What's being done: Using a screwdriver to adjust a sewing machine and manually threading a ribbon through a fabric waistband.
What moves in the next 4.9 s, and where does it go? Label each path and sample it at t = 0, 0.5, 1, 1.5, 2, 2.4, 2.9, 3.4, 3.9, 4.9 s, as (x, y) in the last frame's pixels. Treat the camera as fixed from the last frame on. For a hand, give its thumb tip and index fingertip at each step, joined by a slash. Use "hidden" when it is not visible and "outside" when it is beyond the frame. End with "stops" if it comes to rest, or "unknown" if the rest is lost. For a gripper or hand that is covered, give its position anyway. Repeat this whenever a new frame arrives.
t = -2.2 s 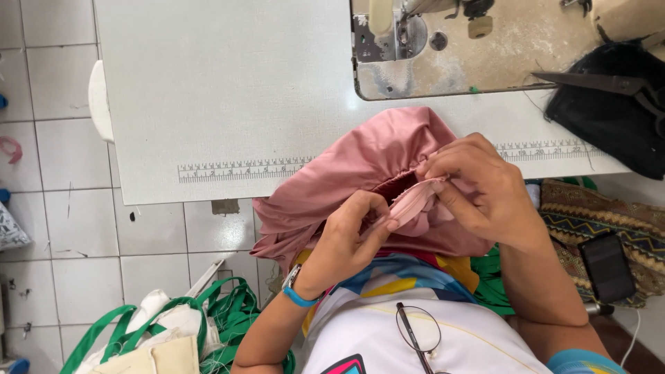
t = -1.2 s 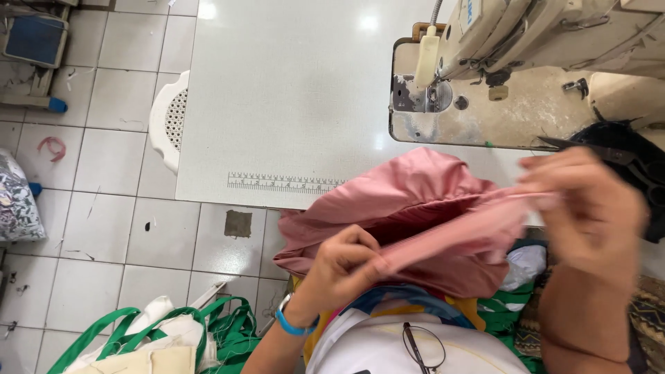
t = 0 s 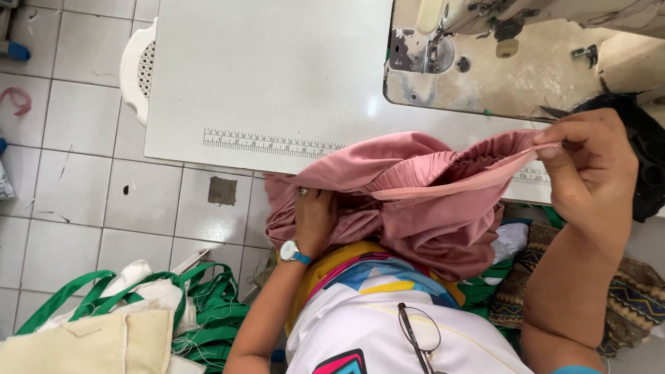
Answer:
pink satin garment: (390, 203) (401, 213) (401, 208) (398, 225) (416, 184) (417, 211) (398, 196) (400, 192) (392, 193) (395, 191)
light pink zipper strip: (468, 183) (516, 183) (506, 174) (435, 214) (527, 227) (517, 209) (476, 219) (445, 195) (445, 175) (439, 168)
left hand: (329, 196)/(335, 190) (343, 133)/(339, 135) (334, 241)/(306, 225) (335, 257)/(342, 260) (414, 140)/(421, 102) (457, 188)/(466, 171) (425, 149)/(436, 137) (440, 140)/(449, 139) (431, 129)/(445, 130) (445, 125)/(442, 133)
right hand: (542, 141)/(542, 137) (588, 127)/(591, 118) (587, 147)/(585, 147) (510, 194)/(499, 187) (559, 241)/(557, 230) (539, 219)/(537, 208) (477, 185)/(475, 181) (448, 172)/(452, 166) (450, 148)/(450, 141) (448, 144)/(446, 148)

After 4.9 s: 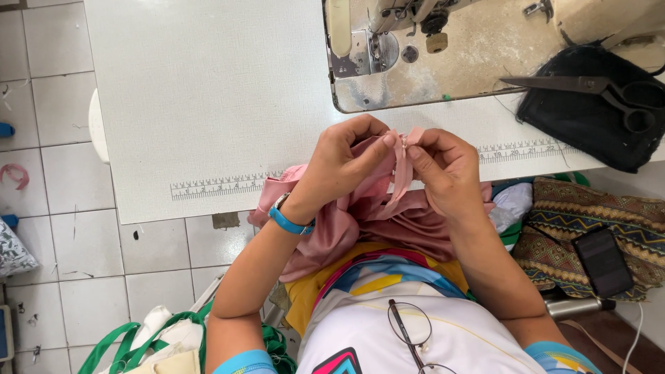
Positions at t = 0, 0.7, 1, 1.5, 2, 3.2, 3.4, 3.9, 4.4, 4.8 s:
light pink zipper strip: (402, 175) (407, 174) (408, 177) (411, 176) (405, 175) (402, 173) (400, 173) (389, 172) (383, 182) (388, 184)
left hand: (392, 136)/(394, 142) (392, 139)/(393, 147) (398, 148)/(400, 147) (390, 147)/(392, 147) (384, 144)/(389, 146) (391, 153)/(391, 135) (392, 153)/(393, 143) (381, 159)/(388, 144) (386, 172)/(384, 144) (383, 171)/(387, 155)
right hand: (409, 145)/(408, 148) (418, 148)/(427, 154) (410, 152)/(421, 155) (415, 150)/(423, 153) (409, 147)/(418, 149) (404, 150)/(400, 155) (393, 166)/(398, 158) (397, 182)/(395, 158) (389, 172)/(391, 154) (395, 163)/(397, 159)

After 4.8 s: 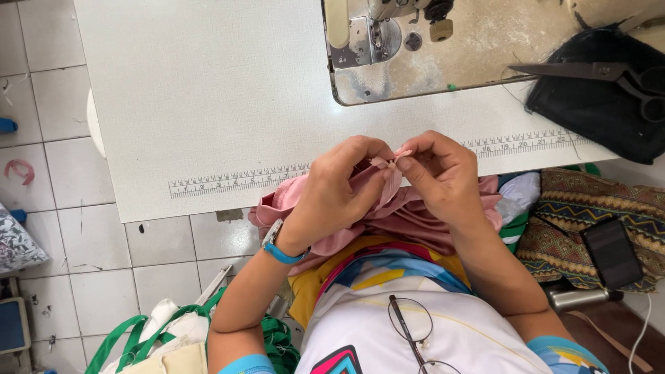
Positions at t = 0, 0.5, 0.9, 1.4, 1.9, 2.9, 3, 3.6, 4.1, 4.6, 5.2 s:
light pink zipper strip: (391, 182) (390, 183) (389, 172) (431, 202) (427, 188) (408, 185) (408, 186) (402, 187) (399, 187) (397, 195) (393, 193)
left hand: (386, 169)/(390, 152) (388, 168)/(391, 152) (387, 168)/(390, 144) (381, 170)/(383, 143) (392, 174)/(398, 159) (393, 183)/(397, 166) (393, 182)/(398, 165) (379, 179)/(382, 172) (378, 179)/(378, 174) (381, 185)/(379, 181) (377, 186)/(378, 186)
right hand: (399, 159)/(400, 155) (396, 156)/(409, 150) (380, 184)/(398, 156) (419, 153)/(409, 148) (413, 160)/(409, 156) (405, 167)/(403, 176) (404, 167)/(400, 175) (400, 178)/(396, 171) (404, 169)/(394, 171) (392, 182)/(393, 174) (390, 185)/(387, 180)

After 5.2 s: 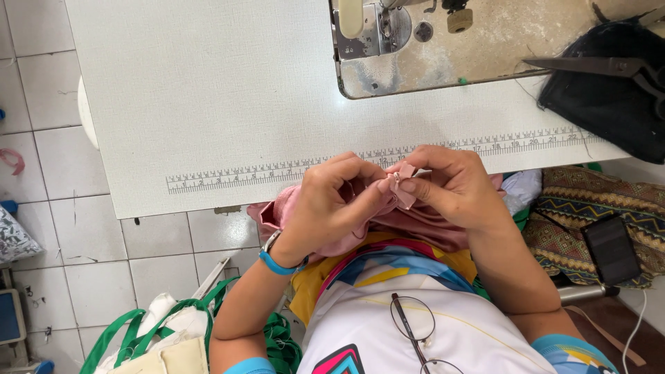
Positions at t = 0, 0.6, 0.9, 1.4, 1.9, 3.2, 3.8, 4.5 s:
pink satin garment: (372, 222) (355, 219) (349, 222) (345, 214) (337, 215) (329, 220) (342, 228) (342, 224)
light pink zipper strip: (402, 191) (390, 186) (386, 184) (381, 174) (375, 181) (353, 165) (362, 187) (363, 189)
left hand: (387, 185)/(387, 184) (358, 167)/(362, 170) (355, 164)/(361, 169) (347, 145)/(356, 150) (332, 140)/(336, 142) (332, 146)/(346, 155) (354, 169)/(352, 166) (343, 160)/(345, 159)
right hand: (398, 183)/(395, 177) (384, 174)/(378, 167) (385, 177)/(382, 164) (387, 166)/(382, 146) (369, 173)/(360, 160) (388, 159)/(354, 155) (360, 182)/(354, 143) (364, 176)/(362, 165)

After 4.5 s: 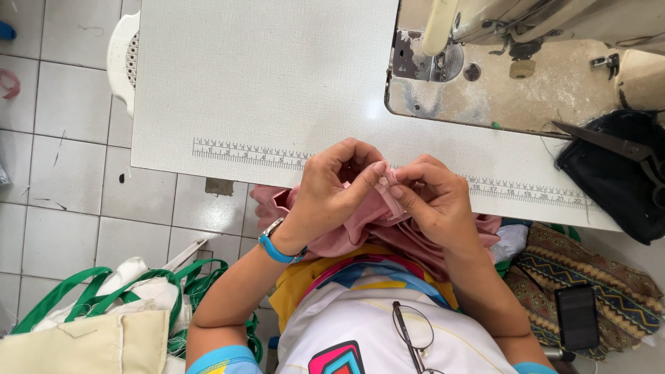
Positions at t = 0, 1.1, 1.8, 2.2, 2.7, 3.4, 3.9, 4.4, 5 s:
pink satin garment: (366, 224) (370, 229) (361, 230) (357, 233) (352, 230) (375, 212) (387, 219) (390, 217) (394, 217)
light pink zipper strip: (391, 197) (394, 198) (373, 197) (369, 205) (359, 192) (425, 186) (460, 211) (456, 204) (449, 181)
left hand: (383, 165)/(384, 164) (391, 179)/(389, 177) (364, 180)/(368, 171) (356, 174)/(359, 169) (340, 154)/(345, 151) (414, 115)/(414, 114) (456, 170)/(460, 167) (456, 164)/(458, 158) (449, 155)/(459, 143)
right hand: (391, 187)/(391, 176) (389, 192)/(396, 175) (373, 208)/(371, 207) (369, 220)/(372, 214) (374, 222)/(370, 226) (432, 218)/(428, 222) (465, 189)/(471, 173) (452, 176)/(457, 170) (455, 165)/(452, 167)

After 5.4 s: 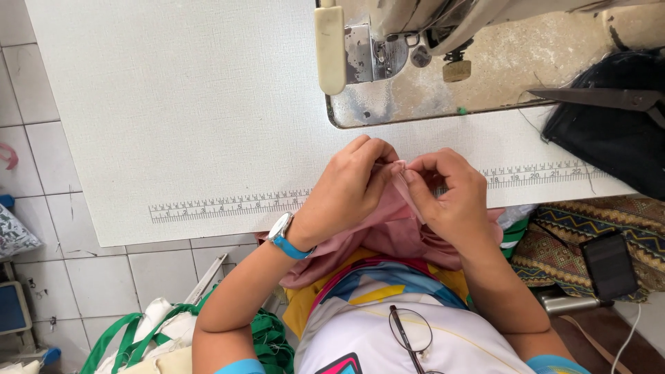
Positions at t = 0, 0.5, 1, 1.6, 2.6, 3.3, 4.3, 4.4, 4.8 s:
pink satin garment: (374, 229) (377, 227) (328, 235) stops
light pink zipper strip: (407, 192) (421, 216) (404, 208) (392, 244) (393, 237) (394, 221) (419, 212) (418, 201) (498, 209)
left hand: (394, 164)/(393, 161) (389, 151)/(383, 139) (382, 204)/(388, 195) (381, 228)/(382, 221) (381, 220)/(394, 218) (383, 207)/(394, 204) (412, 217)/(420, 210) (415, 217)/(427, 208) (427, 275)/(418, 265)
right hand: (409, 170)/(410, 170) (404, 158)/(411, 163) (411, 186)/(411, 190) (397, 224)/(397, 228) (401, 222)/(401, 214) (397, 207)/(400, 199) (434, 189)/(407, 179) (436, 187)/(412, 181) (595, 155)/(570, 142)

